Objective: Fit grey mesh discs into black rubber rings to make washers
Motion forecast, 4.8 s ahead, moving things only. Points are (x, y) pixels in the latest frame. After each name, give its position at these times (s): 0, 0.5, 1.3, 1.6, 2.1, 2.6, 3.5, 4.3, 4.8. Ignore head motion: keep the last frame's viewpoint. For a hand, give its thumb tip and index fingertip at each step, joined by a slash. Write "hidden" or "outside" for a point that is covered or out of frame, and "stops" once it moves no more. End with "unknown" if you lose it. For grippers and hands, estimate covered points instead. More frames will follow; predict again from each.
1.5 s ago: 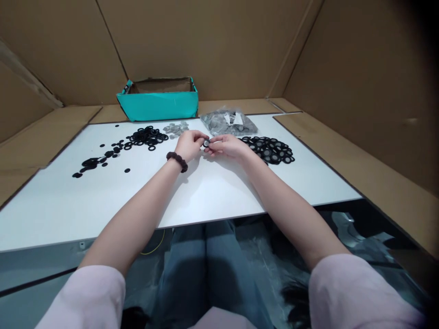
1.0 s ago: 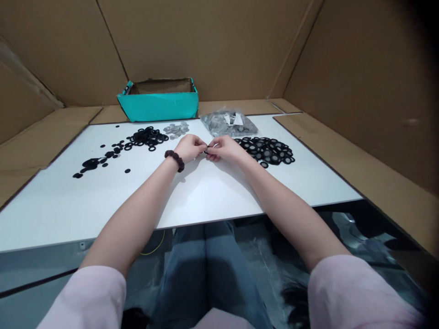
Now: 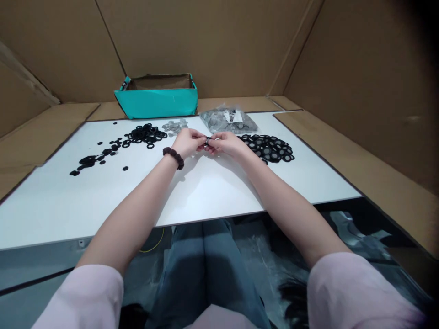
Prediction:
left hand: (206, 142)/(206, 142) (205, 142)/(206, 143) (208, 143)/(209, 139) (205, 144)/(205, 147) (206, 147)/(204, 150) (206, 136)/(206, 141) (208, 149)/(207, 148) (207, 152)/(204, 153) (209, 153)/(208, 155)
right hand: (201, 144)/(209, 145) (202, 145)/(211, 144) (202, 143)/(206, 144) (200, 144)/(208, 144) (200, 148)/(210, 146) (204, 138)/(208, 133) (204, 145)/(200, 142) (204, 146)/(201, 144) (205, 149)/(204, 146)

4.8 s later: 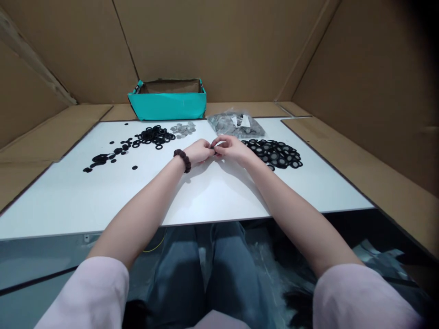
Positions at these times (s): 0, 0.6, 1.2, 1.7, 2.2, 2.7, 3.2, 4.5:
black rubber ring with grey mesh disc: (213, 148) (215, 146) (221, 140) (261, 139) hidden hidden hidden hidden
black rubber ring: hidden hidden hidden hidden hidden hidden (156, 125) (177, 133)
left hand: (216, 155)/(215, 157) (215, 153)/(215, 155) (213, 145)/(210, 149) (134, 136)/(137, 137) (142, 144)/(140, 140) (135, 138)/(141, 135) (152, 127)/(160, 125) (174, 136)/(181, 132)
right hand: (212, 151)/(211, 148) (214, 149)/(213, 146) (224, 138)/(221, 138) (262, 141)/(261, 138) (253, 131)/(252, 132) (235, 130)/(232, 130) (194, 132)/(193, 131) (200, 147)/(196, 143)

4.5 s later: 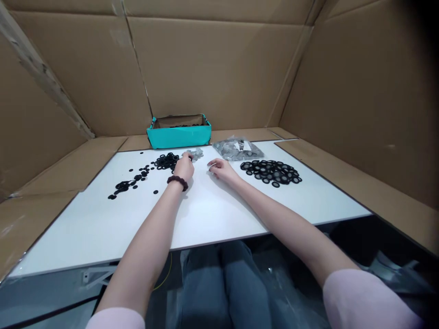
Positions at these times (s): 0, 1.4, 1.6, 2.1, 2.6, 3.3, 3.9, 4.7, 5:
black rubber ring: (191, 158) (207, 167) stops
left hand: (189, 161)/(193, 157) (203, 169)/(210, 166) (204, 168)/(207, 167) (204, 170)/(204, 174) (207, 168)/(207, 165) (205, 168)/(207, 169) (206, 171)/(206, 174) (209, 169)/(208, 167) (210, 169)/(207, 169)

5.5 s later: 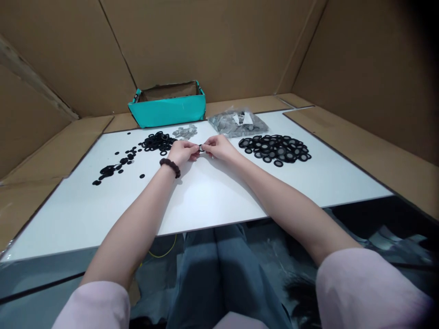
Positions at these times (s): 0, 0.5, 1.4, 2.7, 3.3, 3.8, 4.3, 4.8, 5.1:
right hand: (203, 147)/(204, 151) (201, 152)/(203, 153) (201, 151)/(204, 153) (201, 150)/(204, 153) (199, 151)/(203, 151) (200, 150)/(204, 151) (199, 148)/(201, 142) (200, 145)/(197, 142) (200, 146)/(196, 143)

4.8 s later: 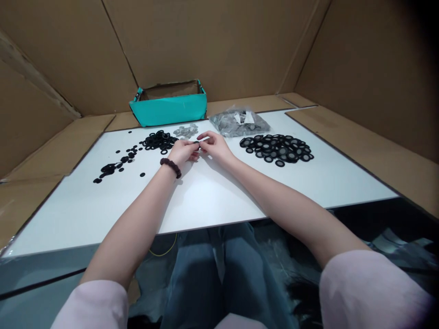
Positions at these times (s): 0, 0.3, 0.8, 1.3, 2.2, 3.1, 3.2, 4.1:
black rubber ring: (198, 143) (197, 145) (201, 149) (199, 151) (202, 152) (201, 149) (203, 143) hidden
grey mesh disc: (198, 143) (197, 145) (201, 149) (199, 151) (202, 152) (201, 149) (203, 143) hidden
left hand: (203, 145)/(199, 146) (200, 146)/(199, 147) (202, 152)/(204, 154) (200, 153)/(201, 155) (202, 155)/(205, 156) (204, 151)/(206, 155) (197, 143)/(198, 148) (147, 145)/(146, 141)
right hand: (200, 144)/(197, 141) (200, 145)/(196, 141) (200, 147)/(197, 148) (198, 147)/(197, 148) (198, 150)/(197, 149) (200, 149)/(196, 147) (207, 141)/(202, 139) (227, 128)/(225, 127)

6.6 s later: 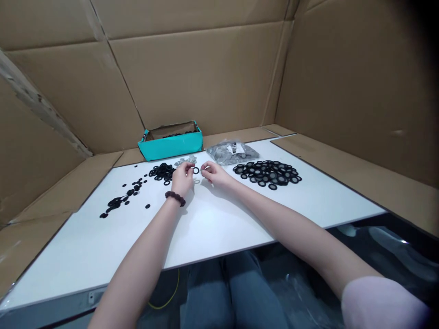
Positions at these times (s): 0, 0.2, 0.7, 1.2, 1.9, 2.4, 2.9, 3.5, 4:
black rubber ring: (195, 170) (198, 172) (199, 173) stops
grey mesh disc: (203, 169) (201, 170) (200, 174) stops
left hand: (191, 169)/(196, 167) (193, 171)/(197, 169) (197, 174)/(200, 174) (198, 177)/(199, 179) (200, 177)/(200, 181) (201, 177)/(201, 174) (200, 179)/(203, 175) (201, 180)/(202, 179) (198, 175)/(201, 174)
right hand: (201, 172)/(202, 171) (200, 174)/(202, 171) (199, 178)/(201, 177) (200, 180)/(202, 181) (201, 177)/(202, 180) (201, 177)/(202, 179) (198, 181)/(203, 181) (201, 182)/(204, 183) (201, 177)/(201, 179)

